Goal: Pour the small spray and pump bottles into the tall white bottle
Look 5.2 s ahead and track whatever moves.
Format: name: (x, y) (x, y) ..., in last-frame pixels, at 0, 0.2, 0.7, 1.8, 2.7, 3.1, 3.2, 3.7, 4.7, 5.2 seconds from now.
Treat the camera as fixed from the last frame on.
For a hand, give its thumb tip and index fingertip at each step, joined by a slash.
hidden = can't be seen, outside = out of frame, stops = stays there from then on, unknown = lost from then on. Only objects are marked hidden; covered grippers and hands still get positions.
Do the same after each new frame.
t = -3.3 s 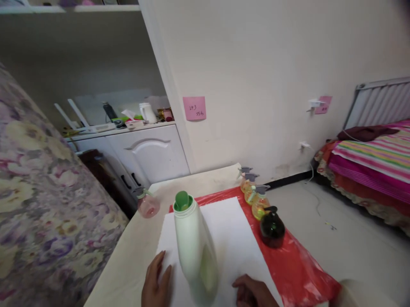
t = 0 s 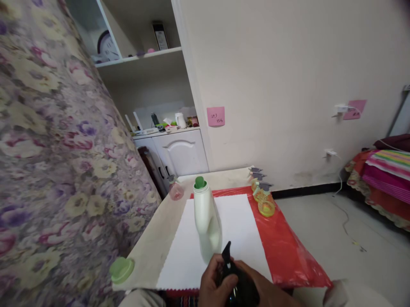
dark green pump bottle: (242, 289) (243, 288) (242, 293) (241, 290) (240, 292) (239, 292) (238, 293) (239, 289) (233, 288) (234, 281)
black pump head with white tube: (227, 256) (228, 254) (227, 259) (230, 258) (223, 256) (214, 256) (216, 256) (214, 253) (196, 258) (143, 240)
left hand: (234, 276)/(232, 263) (233, 276)/(234, 257) (235, 272)/(235, 257) (234, 275)/(235, 256) (231, 269)/(226, 252) (223, 267)/(215, 248) (224, 266)/(217, 248) (220, 263)/(216, 245) (195, 266)/(197, 246) (143, 245)/(146, 230)
right hand: outside/(223, 264) (237, 305)/(224, 257) outside/(228, 259) outside/(228, 262) outside/(228, 262) outside/(230, 269) outside/(230, 269) outside/(230, 266) outside/(227, 259) outside/(232, 253)

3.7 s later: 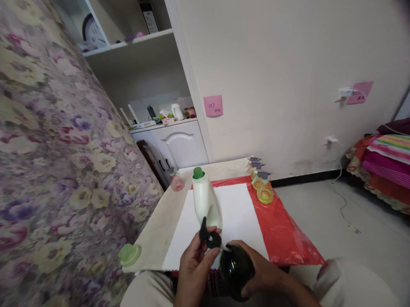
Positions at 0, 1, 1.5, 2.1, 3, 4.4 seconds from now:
dark green pump bottle: (236, 269) (231, 268) (231, 263) (226, 195) (213, 170) (209, 168)
black pump head with white tube: (211, 238) (195, 243) (143, 229) (174, 220) (180, 222) (180, 222)
left hand: (217, 247)/(214, 231) (194, 250)/(195, 232) (144, 233)/(146, 220) (176, 221)/(176, 217) (183, 223)/(182, 220) (182, 223)/(181, 221)
right hand: (244, 306)/(228, 249) (237, 298)/(226, 243) (234, 287)/(230, 237) (223, 206)/(226, 178) (216, 183)/(209, 159) (216, 178)/(203, 158)

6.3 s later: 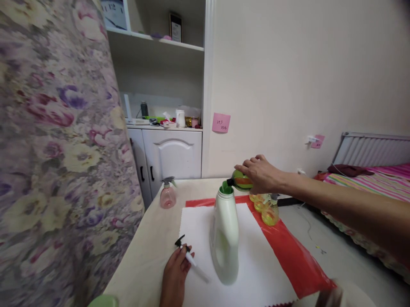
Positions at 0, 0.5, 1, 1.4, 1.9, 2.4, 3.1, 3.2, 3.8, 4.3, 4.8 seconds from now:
dark green pump bottle: (243, 178) (244, 178) (244, 177) (243, 177) (242, 176) (240, 175) (241, 169) (240, 170) (243, 173) (244, 178) (247, 188)
right hand: (253, 188)/(237, 169) (253, 185)/(236, 168) (253, 184)/(236, 168) (251, 182)/(235, 168) (253, 178)/(235, 169) (247, 175)/(232, 170) (241, 181)/(228, 174) (240, 182)/(227, 174) (243, 192)/(226, 181) (248, 189)/(231, 180) (254, 197)/(241, 175)

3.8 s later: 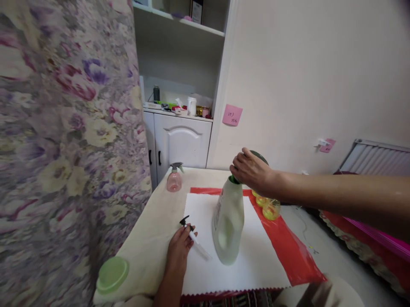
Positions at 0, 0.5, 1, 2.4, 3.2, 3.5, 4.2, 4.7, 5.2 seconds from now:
dark green pump bottle: (254, 164) (254, 169) (256, 179) (273, 262) (273, 262) (294, 273) (305, 276) stops
black pump head with white tube: (187, 226) (188, 227) (187, 226) (258, 239) (262, 241) (270, 238) (279, 234) stops
left hand: (191, 228)/(190, 225) (192, 228)/(190, 224) (190, 228)/(189, 225) (268, 246)/(254, 234) (273, 250)/(262, 239) (278, 248)/(269, 235) (286, 241)/(277, 233) stops
right hand: (252, 182)/(236, 170) (257, 180)/(241, 170) (261, 188)/(251, 166) (280, 294)/(264, 239) (278, 291)/(268, 239) (308, 287)/(277, 248) (315, 265)/(284, 250) (317, 266)/(283, 251) (318, 267)/(281, 255)

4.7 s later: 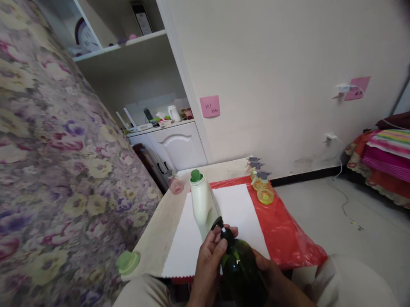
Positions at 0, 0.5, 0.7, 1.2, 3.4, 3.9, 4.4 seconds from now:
left hand: (226, 238)/(227, 226) (225, 240)/(225, 227) (227, 241)/(228, 231) (225, 239)/(227, 233) (230, 246)/(234, 235) (230, 247)/(233, 236) (227, 249)/(229, 236)

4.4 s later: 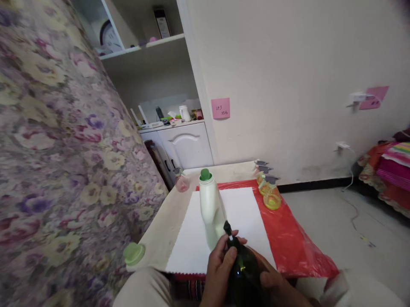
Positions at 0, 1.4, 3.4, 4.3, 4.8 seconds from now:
dark green pump bottle: hidden (233, 273) (175, 194) stops
black pump head with white tube: (230, 235) (224, 249) (170, 183) stops
left hand: (235, 247)/(237, 235) (240, 295)/(220, 254) (178, 196)/(170, 189) (178, 197)/(170, 191) (185, 210)/(180, 203)

